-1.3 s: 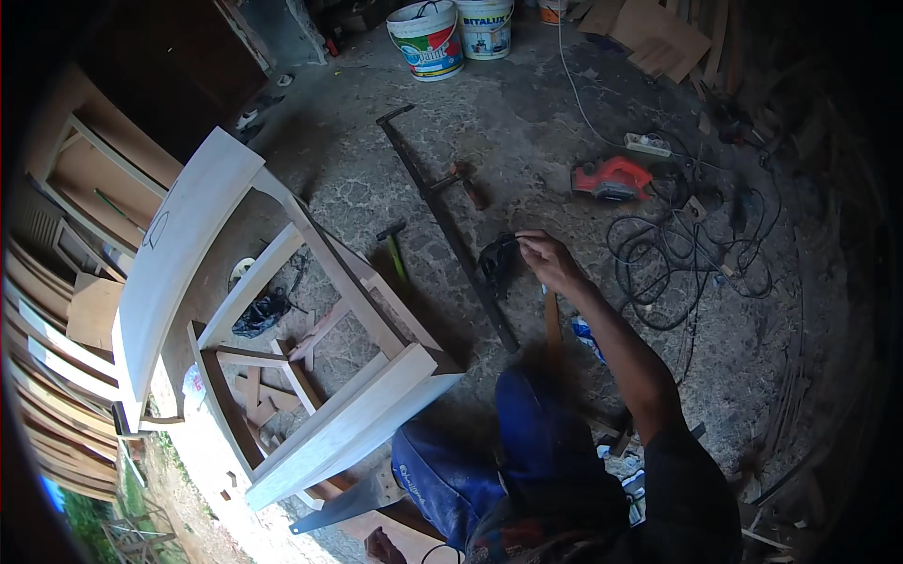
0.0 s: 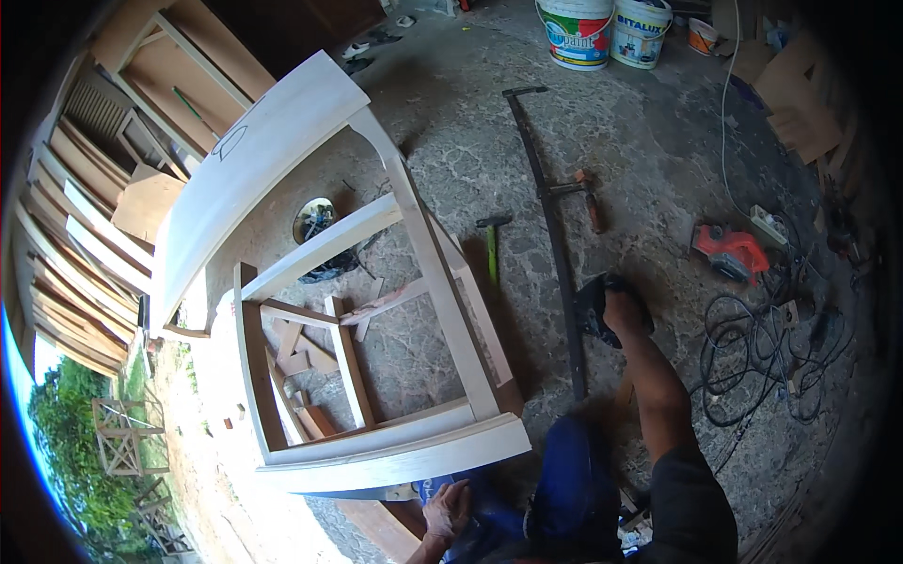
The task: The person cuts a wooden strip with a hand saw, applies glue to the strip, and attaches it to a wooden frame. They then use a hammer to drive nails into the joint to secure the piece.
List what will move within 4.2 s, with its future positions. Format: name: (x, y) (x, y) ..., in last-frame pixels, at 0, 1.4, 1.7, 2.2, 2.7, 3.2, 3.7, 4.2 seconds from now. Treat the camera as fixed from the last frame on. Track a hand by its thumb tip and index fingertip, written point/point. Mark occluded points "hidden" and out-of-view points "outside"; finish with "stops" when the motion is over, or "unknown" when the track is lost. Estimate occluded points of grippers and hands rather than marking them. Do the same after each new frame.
hammer with green handle: (492, 245) (492, 245) (492, 245) (492, 245) (492, 245) (492, 245) (525, 242) (577, 364)
handful of nails: hidden hidden (618, 293) (582, 402) hidden hidden hidden hidden
left hand: (466, 491)/(465, 482) (470, 488)/(470, 480) (518, 462)/(521, 454) (546, 392)/(579, 390) (549, 414)/(565, 413) (497, 507)/(502, 498) (532, 464)/(542, 461) (520, 488)/(527, 488)
right hand: (610, 302)/(609, 298) (610, 290)/(613, 291) (614, 295)/(615, 295) (582, 405)/(580, 400) (588, 385)/(585, 377) (500, 298)/(495, 293) (544, 289)/(552, 282) (597, 377)/(594, 358)

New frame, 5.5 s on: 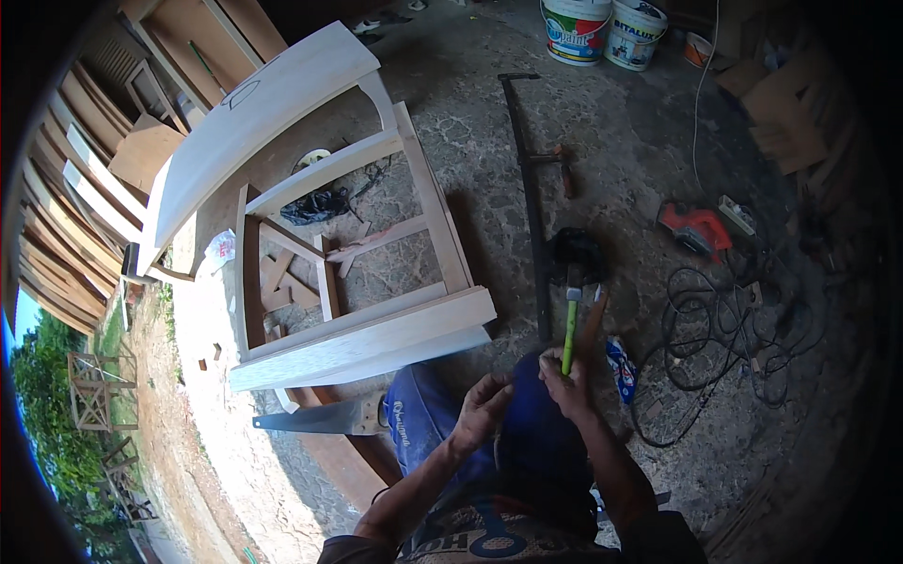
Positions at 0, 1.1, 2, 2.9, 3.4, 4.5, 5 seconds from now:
hammer with green handle: (570, 327) (585, 319) (487, 310) (493, 315) (498, 282) (496, 309) (555, 309)
left hand: (509, 389)/(514, 385) (451, 299)/(458, 293) (455, 305)/(461, 300) (456, 307)/(464, 298) (465, 323)/(463, 289) (472, 328)/(463, 285) (473, 328)/(465, 286)
right hand: (543, 359)/(542, 359) (589, 364)/(579, 340) (559, 360)/(527, 303) (566, 365)/(533, 310) (554, 348)/(520, 298) (558, 357)/(535, 301) (570, 359)/(552, 300)

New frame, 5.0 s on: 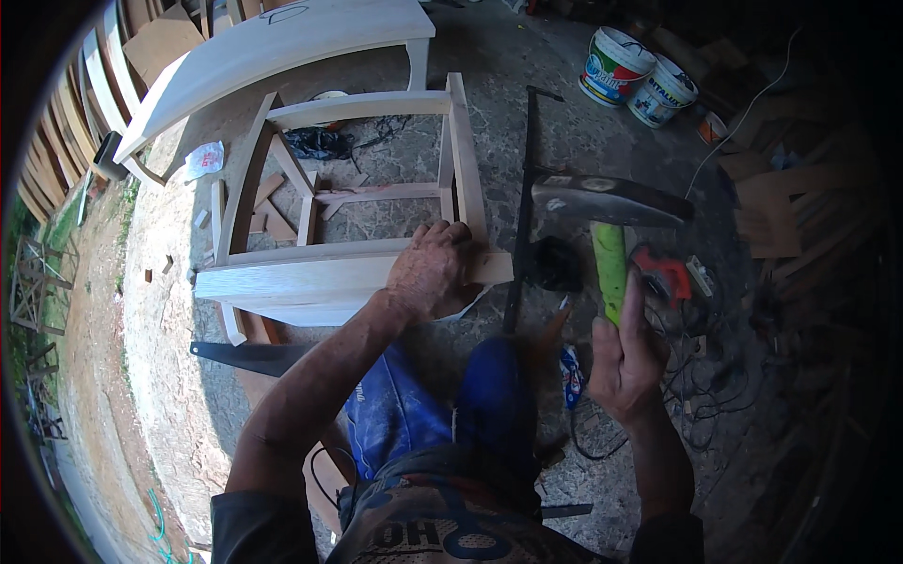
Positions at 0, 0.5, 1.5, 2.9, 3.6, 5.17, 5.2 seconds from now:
hammer with green handle: (610, 261) (518, 269) (516, 282) (476, 258) (434, 266) (288, 239) (285, 238)
handful of nails: hidden hidden hidden (427, 322) (402, 327) hidden hidden
small metal nail: hidden hidden hidden hidden (433, 330) (226, 265) (226, 264)
left hand: (472, 290)/(475, 250) (471, 289)/(475, 249) (474, 291)/(475, 251) (345, 294)/(423, 268) (328, 310)/(398, 273) (218, 271)/(225, 265) (219, 271)/(227, 265)
right hand: (582, 323)/(594, 261) (557, 322)/(554, 262) (557, 338)/(544, 288) (466, 331)/(464, 320) (432, 340)/(432, 325) (308, 303)/(298, 288) (306, 302)/(295, 287)

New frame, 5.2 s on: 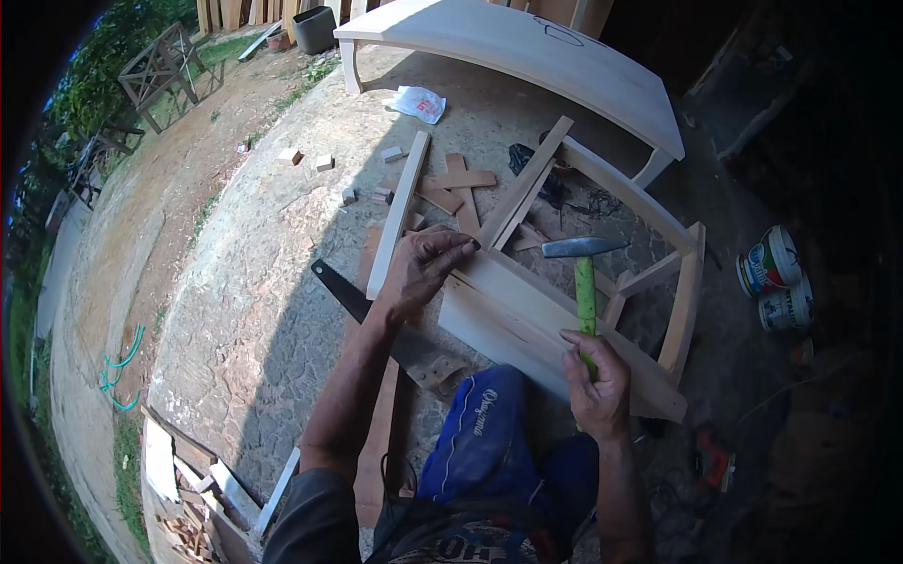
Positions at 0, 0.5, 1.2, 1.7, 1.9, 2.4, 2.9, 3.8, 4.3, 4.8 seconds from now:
hammer with green handle: (586, 290) (524, 267) (503, 257) (519, 248) (516, 249) (543, 259) (537, 263) (538, 261) (536, 260) (529, 256)
left hand: (470, 249)/(473, 246) (469, 255)/(470, 249) (466, 257)/(472, 246) (470, 258)/(475, 245) (469, 259)/(473, 247) (461, 273)/(475, 247) (445, 275)/(468, 241) (448, 273)/(469, 240) (472, 228)/(451, 245) (462, 246)/(462, 245)
right hand: (567, 356)/(563, 335) (547, 326)/(551, 266) (541, 313)/(534, 251) (544, 319)/(549, 255) (546, 326)/(543, 260) (539, 324)/(549, 278) (536, 328)/(544, 282) (537, 327)/(545, 282) (538, 328)/(545, 285) (545, 320)/(551, 258)

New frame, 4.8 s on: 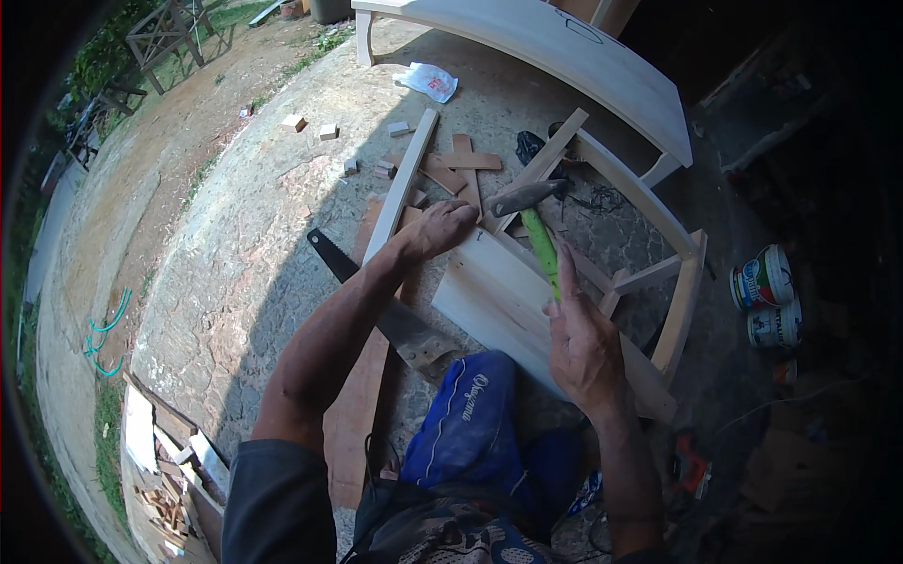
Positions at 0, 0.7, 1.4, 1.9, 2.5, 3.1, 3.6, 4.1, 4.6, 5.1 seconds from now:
hammer with green handle: (540, 243) (639, 237) (570, 252) (523, 232) (526, 223) (654, 393) (652, 418) (595, 478) (570, 468) (566, 470)
handful of nails: hidden hidden hidden hidden hidden (599, 408) (622, 450) hidden hidden hidden
left hand: (466, 227)/(466, 226) (459, 230)/(465, 224) (459, 235)/(469, 224) (454, 226)/(457, 220) (452, 202)/(437, 216) (583, 356)/(624, 370) (619, 408)/(643, 415) (617, 416)/(618, 415) (622, 391)/(616, 388) (626, 397)/(626, 395)
right hand: (550, 310)/(563, 247) (580, 313)/(618, 252) (554, 308)/(587, 247) (541, 305)/(552, 238) (562, 305)/(546, 251) (607, 433)/(621, 425) (605, 449)/(619, 446) (582, 478)/(578, 474) (560, 470)/(556, 468) (553, 471)/(546, 469)

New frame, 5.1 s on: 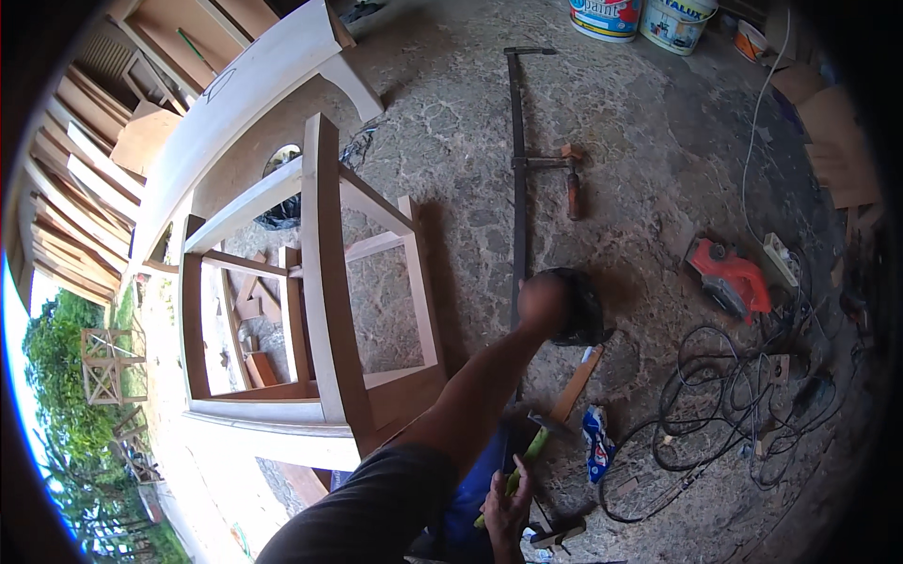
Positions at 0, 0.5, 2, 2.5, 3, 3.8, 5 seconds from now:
hammer with green handle: (532, 451) (526, 442) (421, 499) (260, 474) (237, 443) (205, 459) (231, 446)
left hand: (561, 296)/(564, 290) (537, 315)/(533, 310) (235, 415)/(239, 409) (243, 420)/(248, 414) (245, 422)/(247, 418) (247, 425)/(247, 420) (246, 393)/(258, 387)
right hand: (496, 474)/(508, 464) (492, 462)/(508, 444) (416, 534)/(444, 494) (298, 519)/(267, 482) (295, 493)/(242, 457) (264, 506)/(200, 475) (288, 493)/(234, 461)

